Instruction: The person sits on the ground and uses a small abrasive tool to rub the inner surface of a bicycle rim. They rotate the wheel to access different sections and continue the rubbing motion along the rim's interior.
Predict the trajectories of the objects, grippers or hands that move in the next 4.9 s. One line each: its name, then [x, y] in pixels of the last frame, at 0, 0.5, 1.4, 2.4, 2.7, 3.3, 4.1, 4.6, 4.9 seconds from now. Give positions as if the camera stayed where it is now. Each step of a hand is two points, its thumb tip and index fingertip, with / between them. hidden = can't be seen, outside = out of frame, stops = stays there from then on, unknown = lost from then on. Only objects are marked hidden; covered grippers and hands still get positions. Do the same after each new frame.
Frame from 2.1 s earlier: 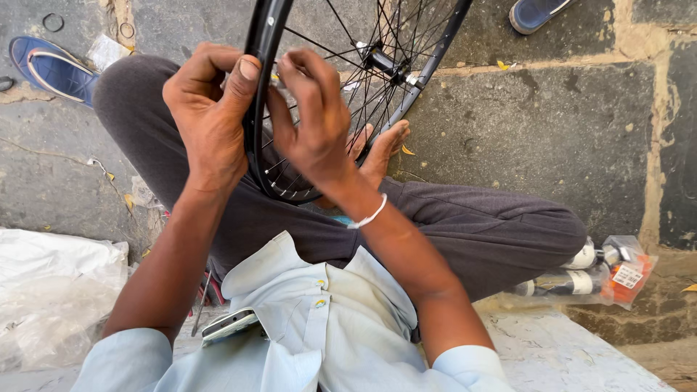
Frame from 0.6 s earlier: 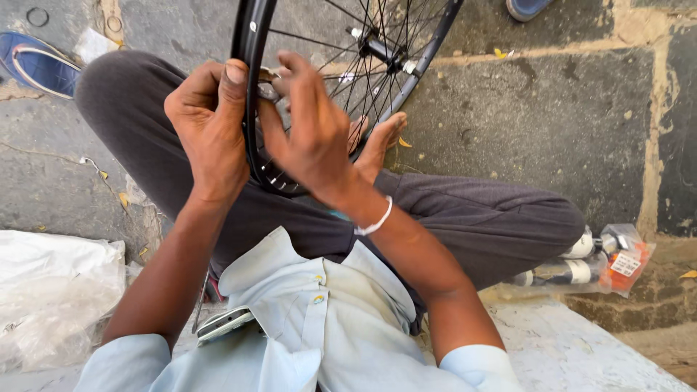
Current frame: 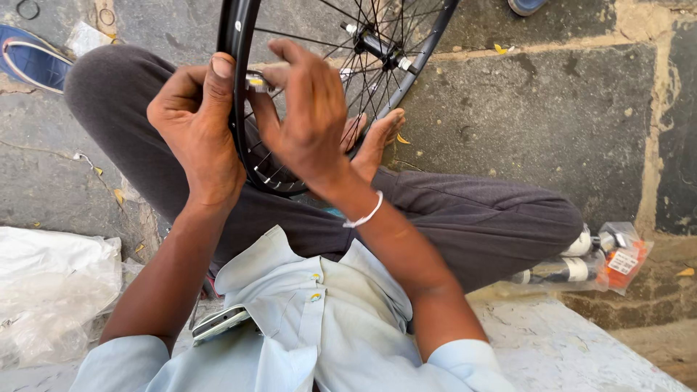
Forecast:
small ring-shaped metal tool: [258, 83] [271, 88] [283, 76] [268, 65] [270, 63] [279, 71] [262, 71] [267, 70] [268, 72]
left hand: [219, 63]/[235, 86] [229, 71]/[245, 87] [221, 72]/[221, 118] [234, 67]/[255, 65] [237, 62]/[259, 63] [255, 50]/[266, 52] [226, 71]/[241, 85] [233, 67]/[253, 78] [229, 70]/[253, 66]
right hand: [254, 83]/[274, 68] [270, 84]/[272, 79] [284, 96]/[296, 65] [258, 80]/[276, 64] [261, 77]/[280, 68] [274, 92]/[289, 65] [252, 101]/[256, 50] [269, 78]/[276, 56] [274, 80]/[275, 60]

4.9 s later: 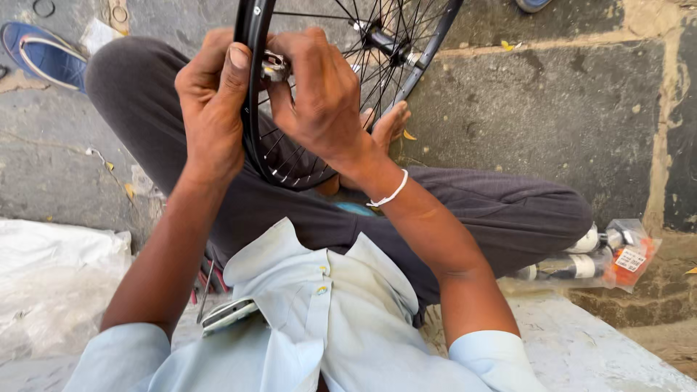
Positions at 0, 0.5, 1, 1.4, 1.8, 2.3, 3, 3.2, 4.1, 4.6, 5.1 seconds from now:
black spoked bicycle wheel: [378, 39] [369, 43] [381, 33] [364, 32] [378, 33] [383, 34] [384, 41] [385, 38] [380, 34] [377, 38] [375, 38]
small ring-shaped metal tool: [274, 66] [281, 64] [277, 72] [288, 39] [255, 51] [265, 55] [272, 64] [280, 60] [273, 76] stops
left hand: [237, 62]/[260, 59] [231, 53]/[240, 44] [243, 61]/[251, 61] [225, 3]/[215, 57] [217, 40]/[228, 60] [230, 51]/[238, 57] [241, 39]/[254, 46] [246, 40]/[259, 61] [242, 68]/[257, 73] [240, 71]/[255, 81] [218, 24]/[227, 73]
right hand: [280, 74]/[282, 54] [287, 97]/[285, 52] [272, 52]/[282, 49] [279, 72]/[300, 44] [267, 95]/[254, 24] [263, 68]/[271, 42] [268, 60]/[278, 42] [267, 87]/[282, 63] [268, 105]/[276, 69] [270, 113]/[275, 78] [272, 103]/[279, 77]

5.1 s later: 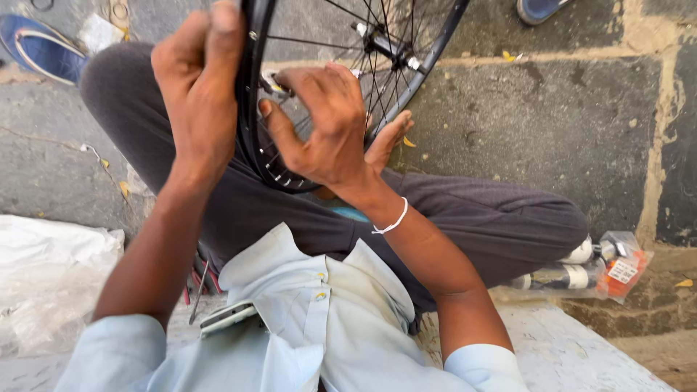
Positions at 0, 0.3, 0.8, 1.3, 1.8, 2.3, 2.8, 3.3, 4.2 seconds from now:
black spoked bicycle wheel: [380, 44] [389, 28] [393, 30] [394, 48] [386, 39] [392, 39] [391, 32] [399, 32] [382, 40]
small ring-shaped metal tool: [276, 84] [292, 55] [274, 67] [284, 79] [301, 62] [277, 74] [258, 61] [275, 70] [263, 59]
left hand: [222, 26]/[229, 76] [231, 53]/[237, 94] [241, 61]/[250, 73] [256, 77]/[278, 72] [241, 60]/[245, 53] [242, 72]/[247, 84] [216, 51]/[236, 72] [243, 61]/[250, 65] [222, 45]/[231, 56]
right hand: [274, 106]/[282, 81] [284, 76]/[300, 42] [282, 66]/[284, 53] [273, 86]/[295, 77] [278, 80]/[297, 44] [282, 91]/[249, 61] [266, 86]/[254, 24] [269, 68]/[276, 39] [289, 112]/[275, 36]

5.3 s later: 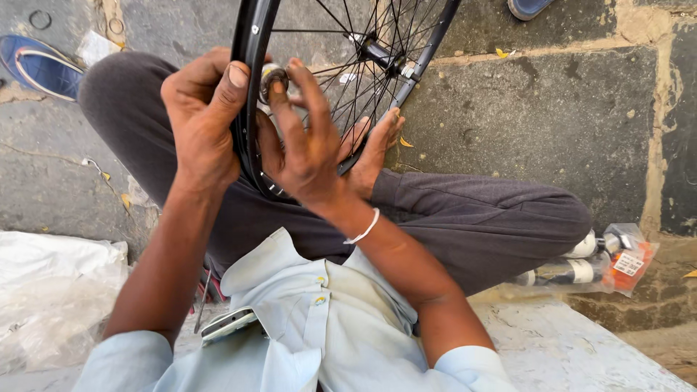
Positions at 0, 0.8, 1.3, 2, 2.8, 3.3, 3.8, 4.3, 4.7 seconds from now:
small ring-shaped metal tool: [273, 84] [264, 78] [285, 54] [267, 76] [272, 65] [260, 76] [263, 83] [268, 67] [254, 79]
left hand: [241, 68]/[257, 63] [227, 65]/[244, 75] [218, 62]/[236, 103] [235, 60]/[248, 58] [225, 64]/[226, 53] [224, 66]/[232, 76] [230, 75]/[236, 78] [240, 8]/[258, 46] [198, 18]/[249, 58]
right hand: [262, 108]/[275, 82] [276, 85]/[283, 75] [266, 78]/[282, 40] [264, 79]/[275, 60] [264, 96]/[276, 49] [245, 106]/[246, 39] [263, 77]/[270, 64] [257, 86]/[271, 67] [245, 100]/[257, 78]

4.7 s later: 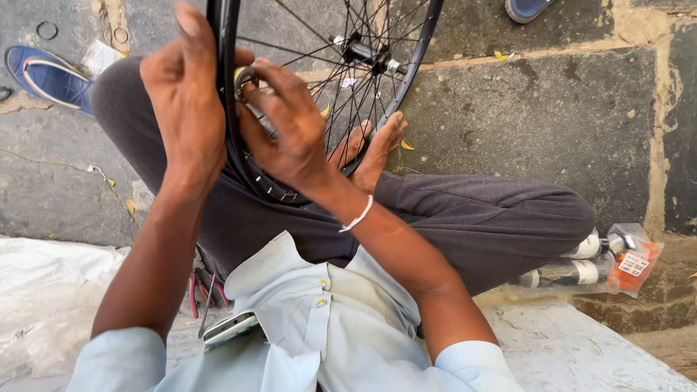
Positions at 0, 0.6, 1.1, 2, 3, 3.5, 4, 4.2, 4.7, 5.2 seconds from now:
black spoked bicycle wheel: [359, 52] [361, 54] [367, 46] [375, 39] [375, 51] [377, 46] [366, 50] stops
small ring-shaped metal tool: [246, 84] [255, 89] [256, 97] [281, 88] [262, 98] [265, 88] [309, 77] [290, 71] [256, 79] [262, 81]
left hand: [187, 26]/[240, 64] [219, 77]/[235, 101] [219, 77]/[236, 87] [229, 75]/[233, 122] [231, 81]/[242, 87] [232, 85]/[242, 99] [212, 30]/[225, 82] [213, 75]/[230, 94] [222, 64]/[245, 76] [229, 64]/[246, 70]
right hand: [238, 105]/[249, 84] [251, 115]/[254, 75] [259, 92]/[262, 87] [281, 110]/[298, 75] [268, 91]/[268, 81] [266, 114]/[254, 66] [297, 96]/[313, 75] [282, 87]/[286, 53] [256, 109]/[261, 84] [263, 103]/[261, 77]

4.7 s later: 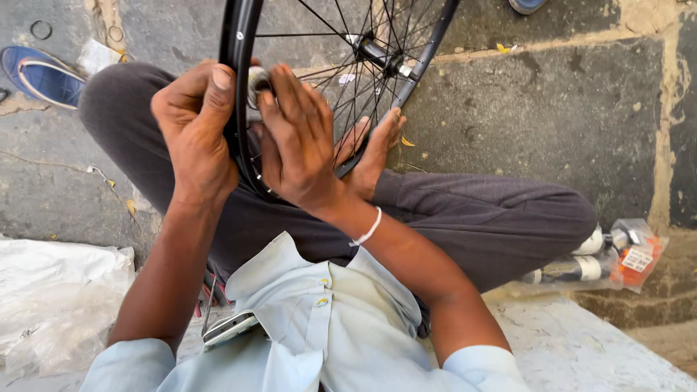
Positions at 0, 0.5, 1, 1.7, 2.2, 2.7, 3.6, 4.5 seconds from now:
small ring-shaped metal tool: [259, 86] [264, 88] [259, 86] [255, 74] [255, 71] [264, 68] [311, 68] [274, 102]
left hand: [225, 71]/[248, 82] [231, 71]/[249, 76] [222, 76]/[238, 91] [217, 63]/[228, 78] [217, 62]/[237, 66] [234, 60]/[247, 69] [214, 13]/[215, 73] [237, 83]/[245, 95]
right hand: [259, 115]/[264, 90] [266, 109]/[264, 83] [266, 84]/[265, 70] [273, 104]/[270, 52] [255, 95]/[262, 70] [267, 97]/[269, 66] [300, 90]/[322, 66] [296, 107]/[278, 59]

